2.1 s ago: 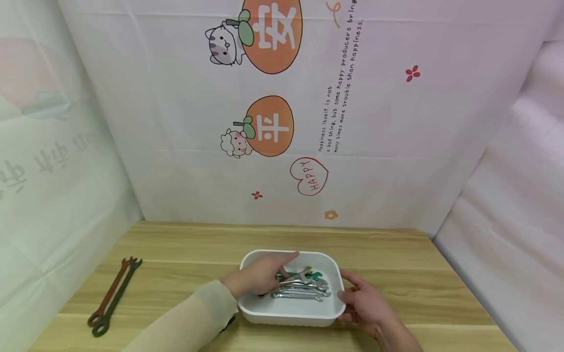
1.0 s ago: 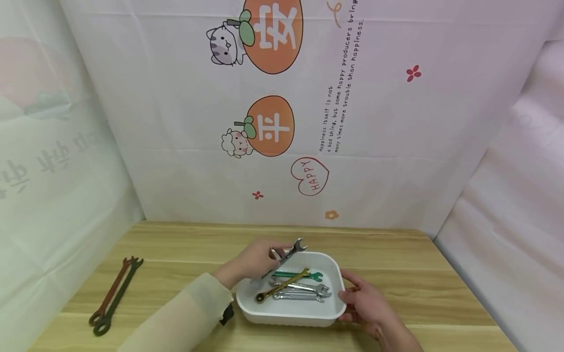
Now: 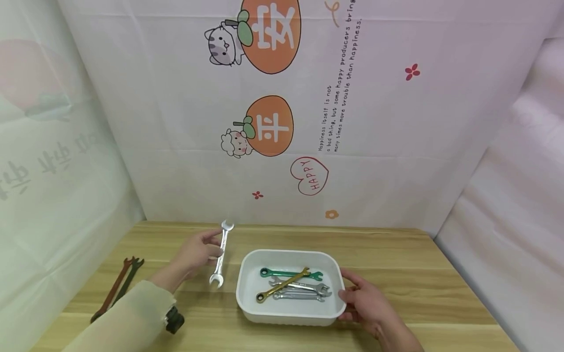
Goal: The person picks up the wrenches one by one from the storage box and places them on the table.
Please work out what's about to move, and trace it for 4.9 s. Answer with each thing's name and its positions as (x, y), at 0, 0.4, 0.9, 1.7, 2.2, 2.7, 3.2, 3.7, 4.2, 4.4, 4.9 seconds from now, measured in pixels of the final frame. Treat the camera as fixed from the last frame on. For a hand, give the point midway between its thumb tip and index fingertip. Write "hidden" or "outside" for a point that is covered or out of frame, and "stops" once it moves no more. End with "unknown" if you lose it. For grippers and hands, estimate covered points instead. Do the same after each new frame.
large silver open-end wrench: (222, 254) (202, 281) (199, 283) (182, 288) (149, 294) (134, 295) stops
left hand: (228, 242) (208, 266) (202, 274) (192, 277) (160, 281) (147, 283) (199, 241) (281, 256) (301, 268) (300, 278) (296, 281)

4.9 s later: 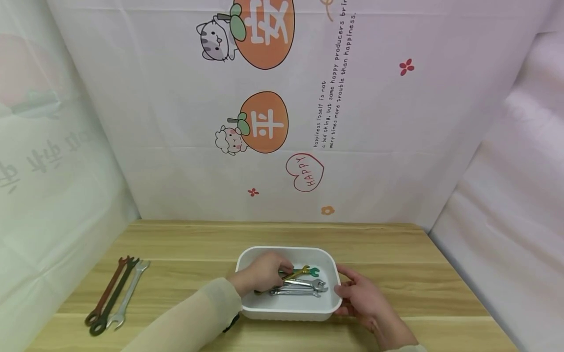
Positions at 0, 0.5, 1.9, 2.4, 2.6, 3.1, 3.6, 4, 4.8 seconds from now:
gold ratchet wrench: (283, 280) (284, 278) (223, 246) (194, 279) (192, 280) (191, 283) (170, 294) (140, 298) (141, 295)
left hand: (292, 278) (291, 279) (230, 236) (200, 267) (197, 271) (199, 272) (182, 284) (156, 281) (222, 241)

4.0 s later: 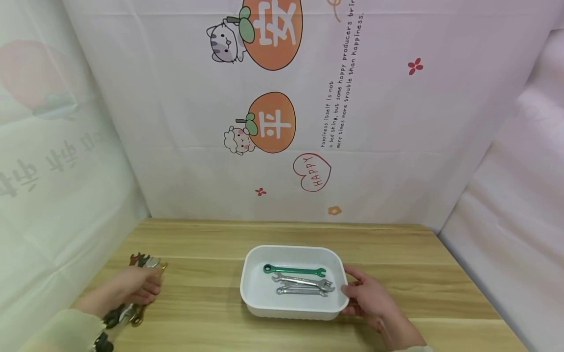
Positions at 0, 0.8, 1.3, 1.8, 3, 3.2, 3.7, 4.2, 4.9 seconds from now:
green ratchet wrench: (294, 270) (294, 270) (294, 270) (288, 269) (283, 276) (282, 276) (281, 273) (279, 277) (284, 266)
left hand: (166, 278) (230, 239) (295, 255) (295, 258) (288, 277) (288, 277) (287, 271) (291, 275) (297, 262)

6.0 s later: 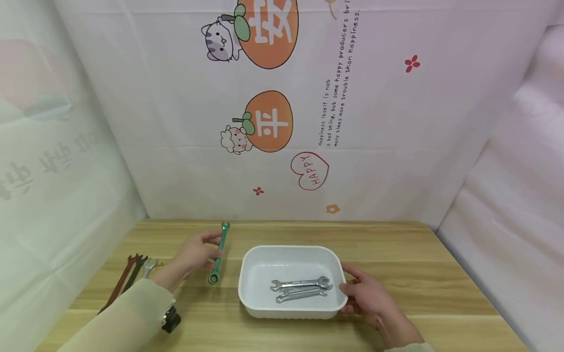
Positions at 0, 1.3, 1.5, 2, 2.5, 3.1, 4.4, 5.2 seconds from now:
green ratchet wrench: (219, 253) (196, 290) (192, 292) (163, 296) (157, 293) stops
medium silver open-end wrench: (300, 283) (300, 283) (300, 283) (300, 283) (300, 283) (300, 283) (283, 276) (281, 279)
left hand: (228, 243) (208, 280) (203, 281) (176, 286) (192, 271) (294, 259) (297, 269) (294, 280)

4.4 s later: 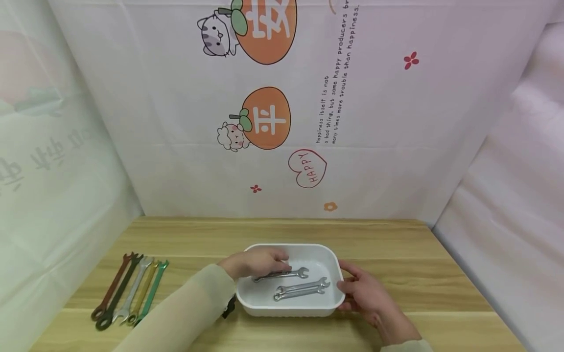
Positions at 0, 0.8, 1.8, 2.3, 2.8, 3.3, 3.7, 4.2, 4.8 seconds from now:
medium silver open-end wrench: (281, 275) (279, 278) (278, 261) (250, 250) (198, 269) (189, 291) (189, 293) (187, 294) (163, 294)
left hand: (295, 268) (291, 278) (290, 253) (259, 238) (205, 257) (196, 279) (196, 280) (192, 266) (166, 266)

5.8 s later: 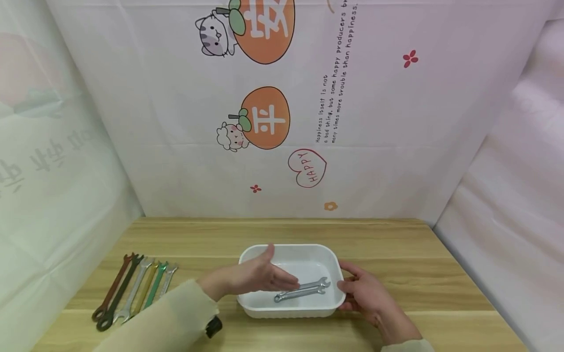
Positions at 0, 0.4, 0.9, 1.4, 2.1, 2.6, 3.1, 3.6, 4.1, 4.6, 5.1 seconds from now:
small silver open-end wrench: (304, 286) (304, 286) (304, 283) (288, 279) (280, 273) (280, 277) (280, 275) (279, 268) (243, 253) (187, 265) (179, 294)
left hand: (290, 265) (304, 273) (305, 259) (293, 257) (295, 268) (287, 276) (287, 275) (290, 263) (253, 246) (195, 256) (185, 282)

